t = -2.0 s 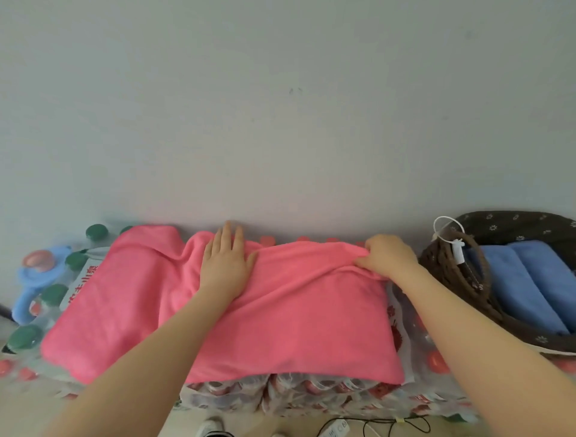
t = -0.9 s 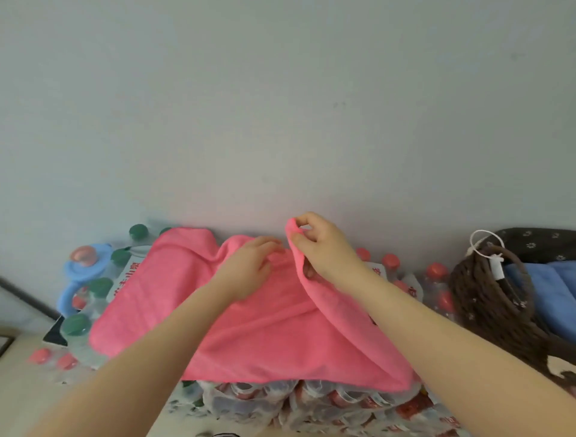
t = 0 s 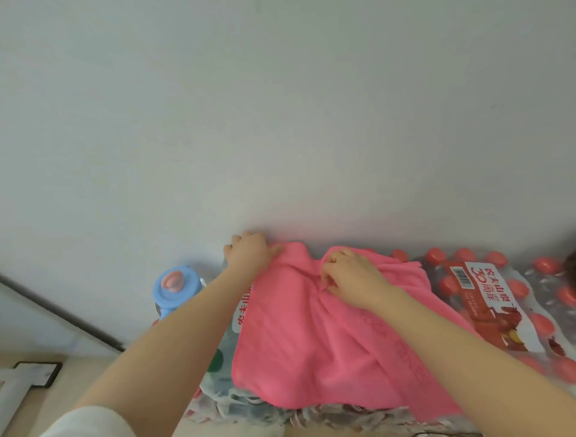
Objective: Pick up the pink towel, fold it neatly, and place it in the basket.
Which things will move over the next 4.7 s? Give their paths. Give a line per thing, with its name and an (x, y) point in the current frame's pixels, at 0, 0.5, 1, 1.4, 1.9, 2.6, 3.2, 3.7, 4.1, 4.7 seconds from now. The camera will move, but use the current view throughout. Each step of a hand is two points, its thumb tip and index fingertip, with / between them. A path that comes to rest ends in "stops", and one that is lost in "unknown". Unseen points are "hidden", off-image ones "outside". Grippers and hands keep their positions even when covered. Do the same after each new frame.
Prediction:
pink towel: (328, 329) (335, 329) (333, 339) (333, 339) (330, 318) (415, 291) (572, 353) outside (428, 341) (412, 320)
left hand: (279, 243)/(263, 247) (300, 243)/(307, 234) (308, 247)/(314, 249) (314, 246)/(325, 241) (293, 212)/(301, 210) (318, 176)/(336, 176) (466, 240)/(515, 232) (378, 280)/(413, 281) (320, 250)/(337, 243) (319, 248)/(320, 240)
right hand: (324, 277)/(320, 276) (325, 240)/(321, 239) (306, 247)/(306, 246) (313, 242)/(327, 248) (353, 245)/(353, 252) outside/(567, 206) outside outside (511, 240)/(512, 257) (443, 257)/(440, 233)

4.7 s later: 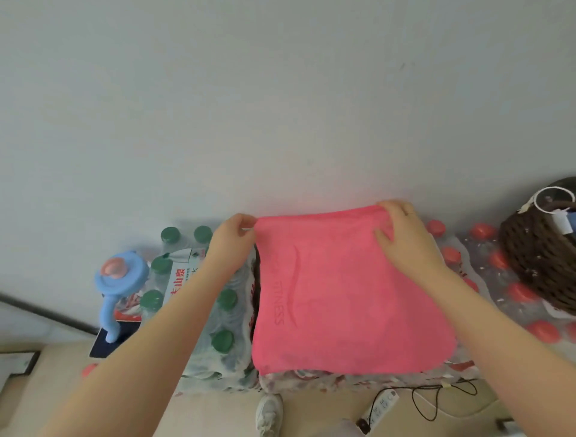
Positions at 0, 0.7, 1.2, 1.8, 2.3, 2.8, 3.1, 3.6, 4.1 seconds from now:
pink towel: (344, 293) (352, 303) (345, 310) (343, 311) (335, 306) (345, 260) (359, 189) (355, 298) (363, 334)
left hand: (252, 227)/(257, 219) (260, 357)/(269, 362) (266, 360)/(268, 365) (262, 355)/(265, 363) (251, 331)/(254, 341) (235, 238)/(239, 247) (211, 148)/(212, 153) (235, 322)/(259, 310) (271, 396)/(279, 376)
right hand: (376, 230)/(375, 206) (285, 397)/(275, 356) (270, 368)/(269, 364) (275, 384)/(271, 346) (415, 341)/(393, 314) (450, 230)/(451, 227) (506, 156)/(548, 122) (461, 329)/(460, 333) (476, 357)/(469, 360)

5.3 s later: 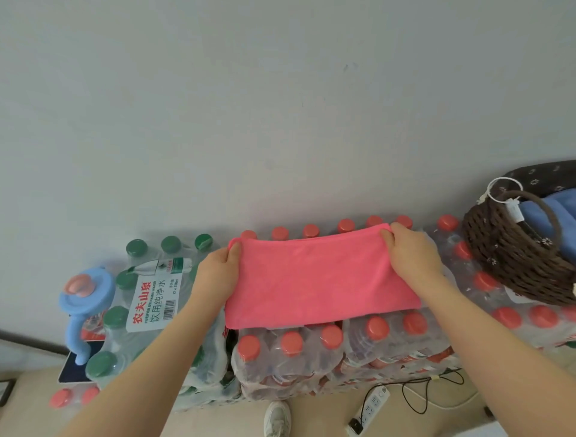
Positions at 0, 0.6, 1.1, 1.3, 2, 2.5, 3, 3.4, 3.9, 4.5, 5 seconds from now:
pink towel: (317, 278) (322, 276) (324, 278) (323, 278) (318, 279) (286, 284) (282, 281) (274, 284) (297, 265) stops
left hand: (235, 239)/(238, 268) (305, 276)/(299, 252) (310, 307)/(281, 235) (327, 293)/(302, 234) (361, 295)/(352, 246) (254, 253)/(273, 262) (253, 270)/(267, 253) (240, 280)/(237, 242) (300, 293)/(286, 234) (249, 233)/(255, 232) (263, 224)/(259, 229)
right hand: (386, 226)/(392, 236) (304, 271)/(302, 236) (380, 257)/(400, 234) (376, 264)/(389, 255) (380, 247)/(370, 241) (276, 270)/(267, 263) (301, 263)/(298, 238) (285, 280)/(303, 230) (321, 253)/(322, 242) (304, 267)/(296, 251) (285, 298)/(280, 285)

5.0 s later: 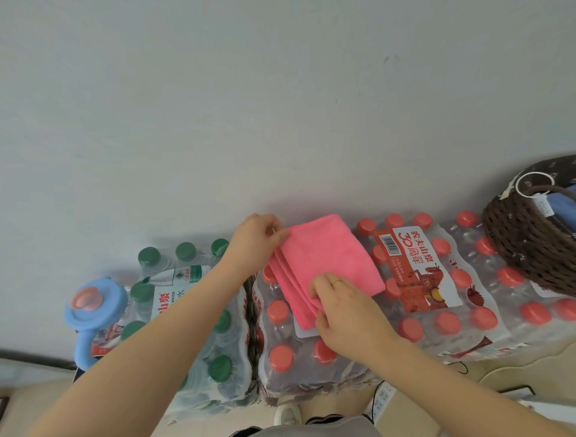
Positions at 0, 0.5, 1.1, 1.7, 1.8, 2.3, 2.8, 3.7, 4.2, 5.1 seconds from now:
pink towel: (324, 266) (327, 264) (324, 260) (322, 266) (318, 262) (310, 262) (281, 276) (327, 230) (342, 225) (347, 232)
left hand: (286, 227)/(282, 232) (292, 237)/(277, 232) (287, 223)/(277, 236) (316, 272)/(308, 269) (323, 280)/(304, 263) (322, 298)/(316, 242) (281, 234)/(281, 219) (316, 229)/(306, 231) (322, 198)/(323, 207) (327, 208)/(325, 214)
right hand: (317, 305)/(311, 291) (309, 305)/(312, 298) (339, 300)/(325, 299) (305, 320)/(288, 312) (324, 273)/(313, 268) (331, 269)/(325, 241) (267, 299)/(265, 276) (347, 269)/(345, 240) (375, 246)/(373, 227) (377, 250)/(374, 231)

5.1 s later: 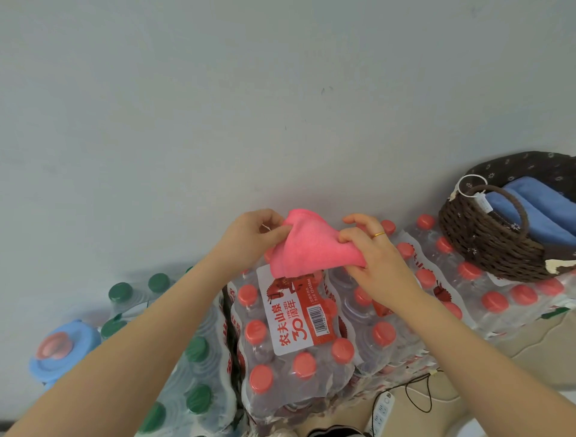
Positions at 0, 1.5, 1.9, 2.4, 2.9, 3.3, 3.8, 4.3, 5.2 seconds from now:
pink towel: (311, 245) (313, 227) (341, 246) (379, 242) (522, 185) (548, 198) (504, 217) (521, 222) (502, 222)
left hand: (290, 224)/(289, 231) (260, 190)/(250, 186) (309, 267)/(322, 219) (339, 241)/(347, 223) (478, 168)/(474, 168) (521, 168)/(501, 168) (502, 184)/(498, 181) (518, 242)/(495, 195) (482, 206)/(479, 201)
right hand: (343, 259)/(335, 241) (348, 248)/(346, 227) (364, 251)/(358, 224) (406, 261)/(408, 220) (548, 209)/(547, 190) (562, 228)/outside (512, 236)/(519, 236) (534, 234)/(504, 205) (520, 242)/(512, 220)

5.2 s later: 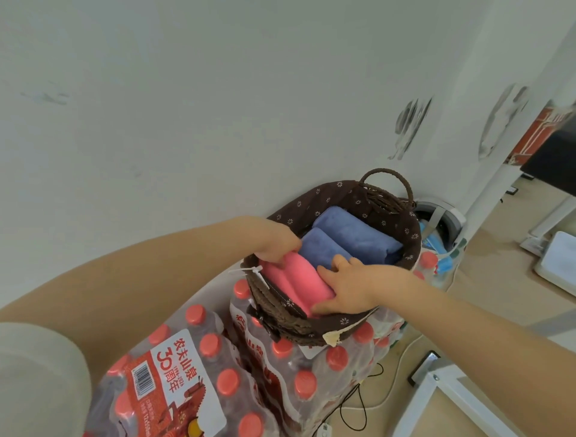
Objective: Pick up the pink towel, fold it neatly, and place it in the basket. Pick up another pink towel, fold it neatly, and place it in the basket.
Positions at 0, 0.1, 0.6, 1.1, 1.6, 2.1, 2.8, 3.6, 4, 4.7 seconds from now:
pink towel: (299, 281) (297, 282) (296, 282) (290, 292) hidden hidden hidden hidden hidden hidden
left hand: (285, 262)/(289, 250) (284, 265)/(285, 261) (296, 256)/(297, 250) (223, 221)/(228, 197) unknown
right hand: (310, 308)/(317, 268) (305, 296)/(318, 257) (316, 298)/(303, 290) (222, 228)/(231, 243) unknown

